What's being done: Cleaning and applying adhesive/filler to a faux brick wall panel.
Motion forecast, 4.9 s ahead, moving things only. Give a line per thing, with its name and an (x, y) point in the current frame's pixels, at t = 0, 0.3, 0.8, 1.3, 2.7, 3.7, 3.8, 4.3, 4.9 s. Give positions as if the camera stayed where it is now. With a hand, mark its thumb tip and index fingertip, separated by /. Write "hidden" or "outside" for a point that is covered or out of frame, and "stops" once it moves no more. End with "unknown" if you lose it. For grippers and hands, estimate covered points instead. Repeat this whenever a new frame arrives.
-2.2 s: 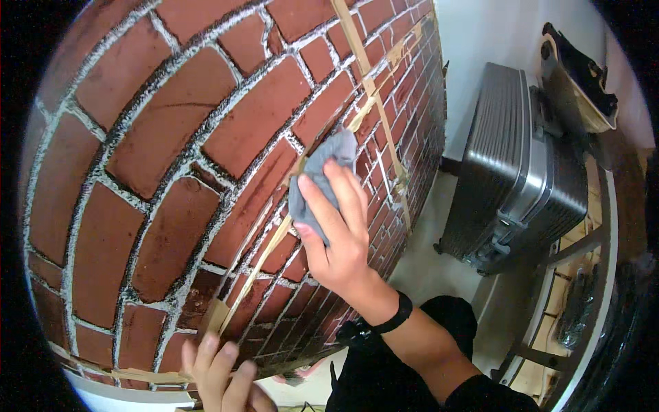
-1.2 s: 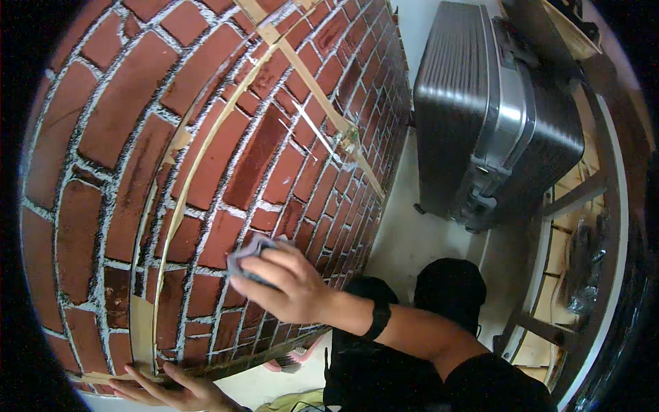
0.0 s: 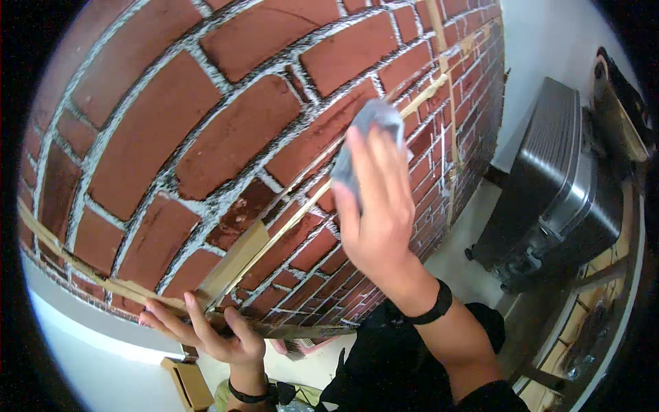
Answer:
grey cleaning cloth: (369, 146) (263, 266) (245, 296) (263, 287) (337, 251) (340, 256) (342, 252) (339, 257) (338, 257)
left hand: (219, 311)/(182, 289) (220, 342)/(162, 314) (198, 326)/(174, 305) (201, 328)/(183, 298) (214, 288)/(205, 287) (227, 303)/(221, 303) (227, 290)/(222, 290) (218, 281)/(221, 291) (213, 302)/(207, 303)
right hand: (336, 182)/(351, 134) (254, 313)/(231, 295) (240, 336)/(217, 327) (256, 326)/(235, 312) (314, 274)/(317, 250) (318, 276)/(321, 254) (321, 276)/(324, 254) (321, 281)/(320, 258) (319, 282)/(318, 262)

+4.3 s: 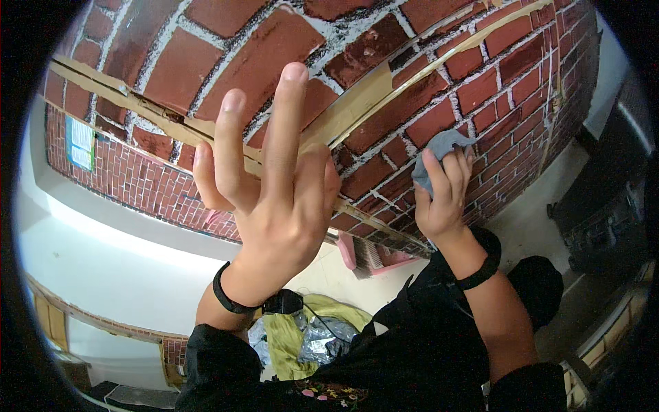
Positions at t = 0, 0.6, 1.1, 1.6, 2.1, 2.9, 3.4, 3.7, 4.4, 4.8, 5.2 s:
grey cleaning cloth: (441, 154) (439, 156) (439, 157) (440, 157) (438, 159) (438, 159) (436, 158) (438, 158) (373, 174) (369, 142) (356, 128)
left hand: (309, 153)/(311, 163) (298, 178)/(291, 177) (307, 169)/(302, 164) (311, 164)/(305, 151) (309, 166)/(309, 149) (316, 175)/(330, 125) (321, 179)/(350, 133) (315, 180)/(336, 146) (287, 214)/(292, 200) (291, 177)/(239, 161) (290, 179)/(227, 167)
right hand: (417, 181)/(422, 151) (413, 183)/(420, 154) (413, 182)/(420, 154) (414, 183)/(420, 157) (413, 184)/(421, 157) (412, 184)/(418, 158) (411, 185)/(418, 159) (413, 185)/(419, 158) (351, 211)/(335, 190) (335, 176)/(331, 160) (322, 179)/(324, 164)

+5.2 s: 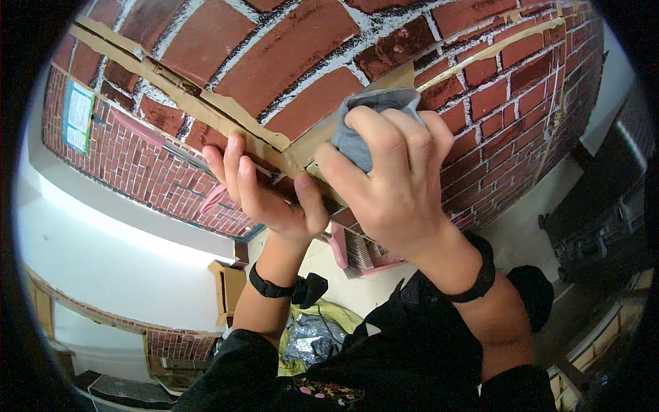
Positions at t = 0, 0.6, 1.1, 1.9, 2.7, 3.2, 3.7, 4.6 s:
grey cleaning cloth: (371, 124) (394, 126) (370, 183) (368, 193) (420, 166) (413, 163) (412, 166) (400, 166)
left hand: (298, 170)/(237, 151) (305, 170)/(280, 153) (308, 219)/(317, 201) (328, 229)/(335, 221) (346, 230)/(343, 229) (304, 209)/(301, 217) (319, 171)/(312, 167) (304, 179)/(297, 168)
right hand: (332, 172)/(337, 157) (351, 162)/(357, 145) (337, 225)/(337, 209) (348, 230)/(342, 219) (394, 186)/(394, 159) (386, 191)/(382, 165) (382, 191)/(380, 167) (378, 194)/(374, 170)

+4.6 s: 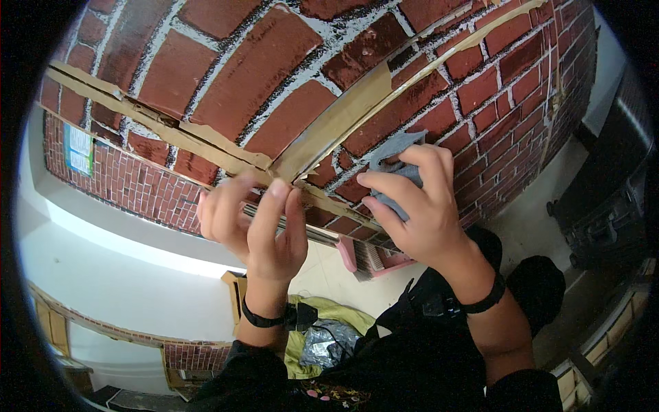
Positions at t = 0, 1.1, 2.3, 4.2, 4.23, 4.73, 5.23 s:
left hand: (300, 190)/(290, 181) (310, 185)/(369, 143) (281, 209)/(309, 183) (286, 196)/(290, 181) (290, 183)/(295, 164) (300, 192)/(304, 172) (297, 191)/(295, 178)

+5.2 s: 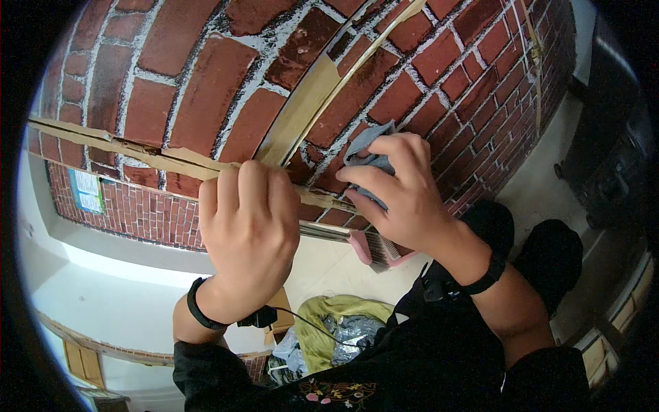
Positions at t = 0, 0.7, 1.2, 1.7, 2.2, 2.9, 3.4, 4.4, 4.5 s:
grey cleaning cloth: (369, 157) (369, 156) (367, 158) (369, 159) (370, 159) (376, 159) (361, 208) (370, 191) (368, 194)
left hand: (278, 194)/(273, 182) (284, 188)/(264, 191) (278, 188)/(275, 192) (298, 199)/(274, 204) (279, 196)/(271, 202) (324, 246)/(328, 265) (321, 243)/(328, 243) (324, 255)/(316, 240) (329, 257)/(318, 241)
right hand: (354, 192)/(348, 177) (356, 190)/(348, 175) (355, 194)/(346, 178) (358, 196)/(350, 180) (359, 195)/(351, 180) (363, 193)/(353, 180) (335, 234)/(334, 215) (346, 224)/(347, 212) (345, 227)/(343, 216)

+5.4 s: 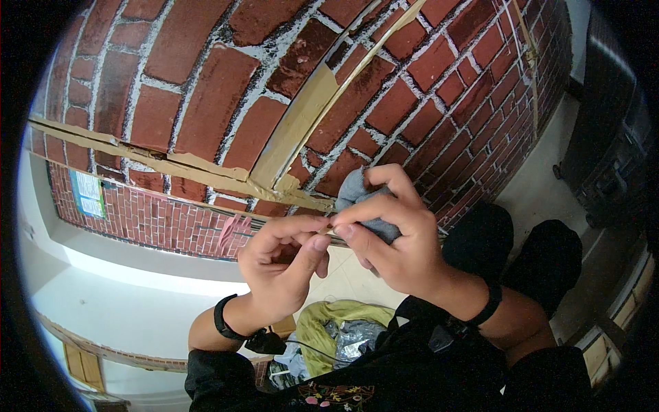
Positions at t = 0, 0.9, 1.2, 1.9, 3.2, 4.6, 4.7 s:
grey cleaning cloth: (366, 203) (455, 164) (487, 170) (319, 153) (355, 153) (333, 183) (331, 178)
left hand: (321, 240)/(320, 217) (293, 258)/(297, 252) (343, 234)/(347, 230) (217, 305)/(251, 252) (242, 187)/(194, 174) (247, 225)/(219, 200) (254, 230)/(222, 202)
right hand: (338, 236)/(341, 225) (436, 168)/(445, 155) (483, 157)/(486, 151) (309, 202)/(273, 193) (357, 179)/(332, 176) (344, 201)/(321, 172) (339, 205)/(315, 178)

